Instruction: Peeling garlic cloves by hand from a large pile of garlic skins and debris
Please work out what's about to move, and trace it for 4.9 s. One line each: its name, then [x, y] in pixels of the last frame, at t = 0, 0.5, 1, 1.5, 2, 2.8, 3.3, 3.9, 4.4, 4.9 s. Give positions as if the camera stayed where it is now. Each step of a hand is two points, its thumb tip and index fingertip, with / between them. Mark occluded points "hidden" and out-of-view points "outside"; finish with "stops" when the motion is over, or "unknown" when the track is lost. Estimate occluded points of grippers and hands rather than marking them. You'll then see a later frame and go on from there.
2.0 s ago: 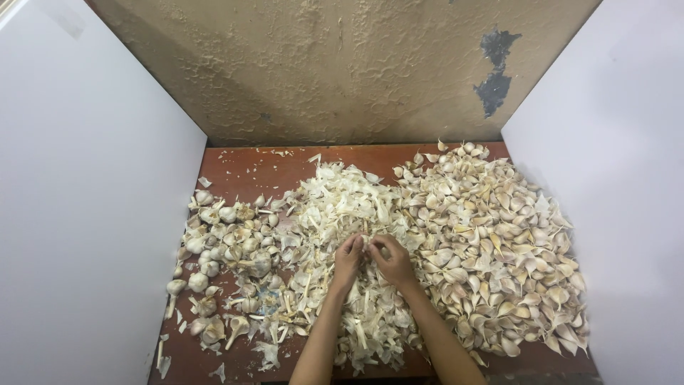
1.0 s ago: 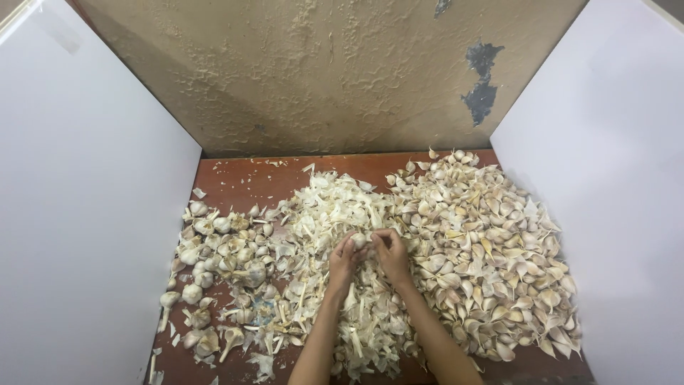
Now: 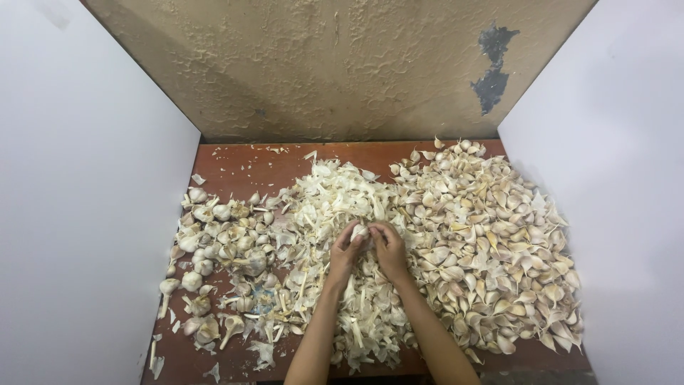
left hand: [363, 236]/[360, 221] [364, 240]/[354, 226] [358, 236]/[354, 221] [354, 236]/[357, 227] [357, 235]/[360, 229] [359, 239]/[358, 234] [348, 236]/[354, 223] [352, 237]/[353, 224] [356, 238]/[355, 227] [364, 242]/[356, 224]

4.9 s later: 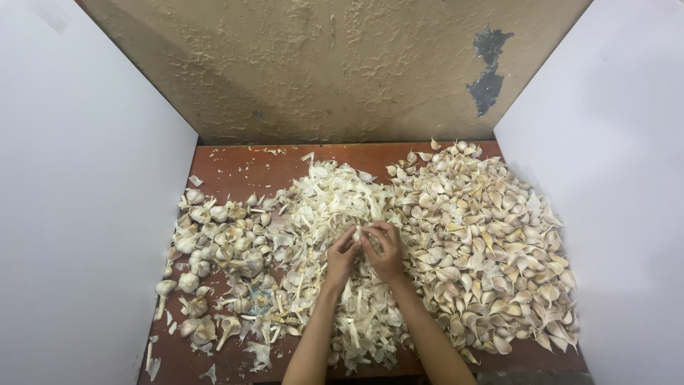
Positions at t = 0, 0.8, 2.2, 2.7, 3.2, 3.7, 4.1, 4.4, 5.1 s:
left hand: [365, 243]/[357, 225] [366, 241]/[354, 222] [365, 239]/[367, 232] [363, 238]/[369, 235] [354, 232]/[361, 223] [361, 240]/[357, 222] [353, 235]/[359, 223] [361, 238]/[366, 227] [353, 237]/[356, 231]
right hand: [362, 235]/[364, 228] [362, 235]/[364, 231] [356, 248]/[366, 238] [357, 250]/[360, 239] [362, 243]/[367, 228] [364, 234]/[366, 218] [359, 237]/[358, 228] [365, 233]/[363, 235] [374, 229]/[373, 229]

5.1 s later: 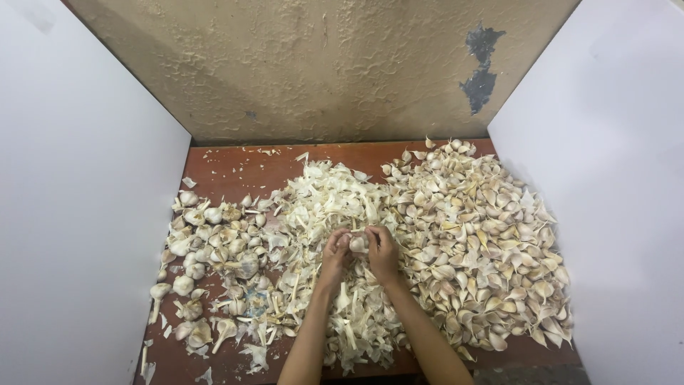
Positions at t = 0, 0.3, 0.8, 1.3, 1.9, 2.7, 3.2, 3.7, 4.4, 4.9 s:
small white garlic bulb: [357, 243] [354, 242] [352, 244] [352, 245] [349, 249] [353, 240] [350, 243] [347, 245] [326, 251] [331, 243]
left hand: [346, 238]/[349, 232] [354, 244]/[356, 236] [354, 249]/[360, 237] [348, 238]/[360, 235] [347, 239]/[351, 250] [353, 237]/[358, 237] [349, 239]/[354, 241] [353, 243]/[353, 234] [327, 254]/[315, 234] [337, 249]/[327, 238]
right hand: [367, 230]/[366, 230] [369, 228]/[368, 227] [352, 240]/[346, 230] [359, 235]/[352, 232] [363, 234]/[363, 231] [353, 240]/[352, 229] [353, 244]/[348, 235] [359, 241]/[351, 238] [351, 237]/[341, 228] [342, 237]/[336, 228]

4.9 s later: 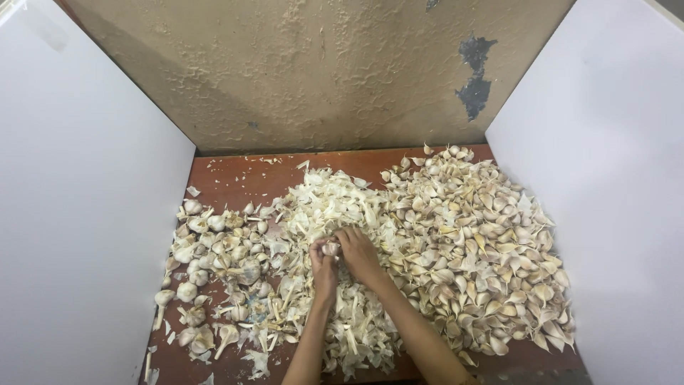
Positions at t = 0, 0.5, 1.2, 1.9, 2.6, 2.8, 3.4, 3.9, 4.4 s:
small white garlic bulb: [331, 249] [330, 246] [349, 241] [347, 244] [348, 241] [349, 243] [346, 241] [345, 246] [350, 240]
left hand: [338, 255]/[327, 244] [335, 253]/[330, 238] [356, 248]/[352, 232] [355, 249]/[353, 238] [354, 248]/[352, 235] [351, 247]/[350, 234] [347, 245]/[351, 237] [341, 242]/[350, 237] [350, 247]/[355, 235]
right hand: [342, 243]/[337, 234] [344, 247]/[337, 235] [348, 244]/[349, 236] [352, 241]/[351, 238] [356, 240]/[351, 237] [364, 235]/[353, 233] [347, 249]/[349, 239] [353, 242]/[347, 240] [353, 243]/[351, 232]

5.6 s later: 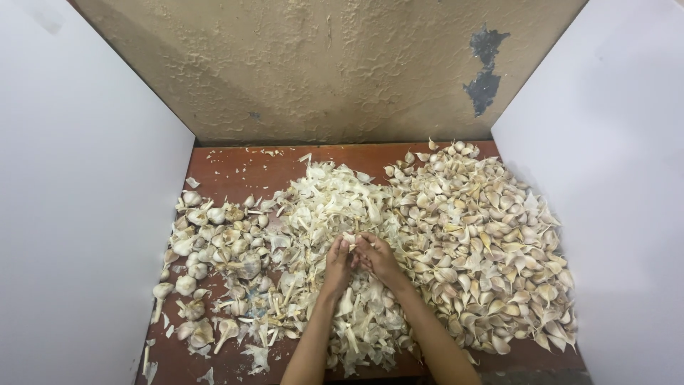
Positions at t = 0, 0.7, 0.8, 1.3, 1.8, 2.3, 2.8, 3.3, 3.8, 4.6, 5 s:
small white garlic bulb: [349, 241] [350, 239] [350, 239] [354, 239] [353, 241] [351, 242] [353, 241] [348, 244] [335, 245] [354, 241] [359, 245]
left hand: [345, 244]/[352, 237] [351, 244]/[344, 238] [354, 244]/[347, 239] [361, 243]/[354, 229] [351, 244]/[356, 238] [363, 246]/[357, 236] [361, 244]/[356, 235] [358, 242]/[354, 236] [347, 240]/[345, 237] [350, 242]/[359, 229] [354, 245]/[367, 240]
right hand: [360, 237]/[353, 238] [363, 234]/[361, 223] [358, 239]/[358, 231] [361, 237]/[358, 235] [368, 234]/[361, 234] [359, 239]/[356, 235] [367, 233]/[357, 227] [363, 241]/[355, 232] [376, 238]/[363, 232] [352, 246]/[352, 240] [355, 247]/[355, 248]

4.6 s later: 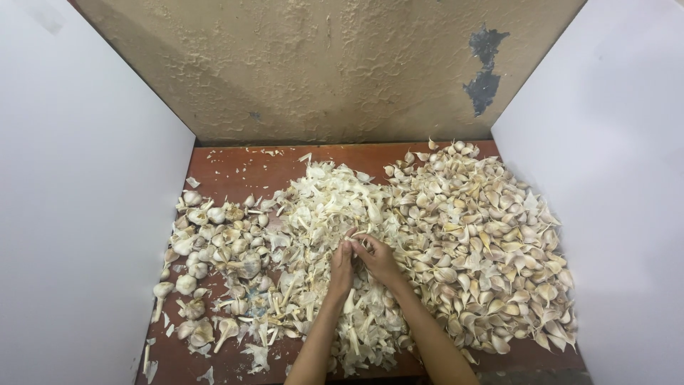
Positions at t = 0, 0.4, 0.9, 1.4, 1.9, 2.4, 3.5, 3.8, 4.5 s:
small white garlic bulb: [354, 241] [359, 245] [356, 242] [352, 240] [360, 242] [365, 246] [377, 246] [377, 254] [455, 218]
left hand: [350, 242]/[359, 228] [354, 244]/[367, 240] [352, 243]/[356, 232] [353, 240]/[345, 222] [367, 243]/[367, 252] [364, 245]/[373, 261] [380, 244]/[381, 249] [341, 238]/[347, 239] [429, 203]/[420, 192]
right hand: [352, 245]/[351, 239] [355, 247]/[355, 247] [357, 240]/[350, 233] [360, 235]/[356, 232] [364, 233]/[357, 234] [371, 229]/[362, 236] [380, 235]/[372, 231] [381, 239]/[372, 233] [459, 231]/[470, 192]

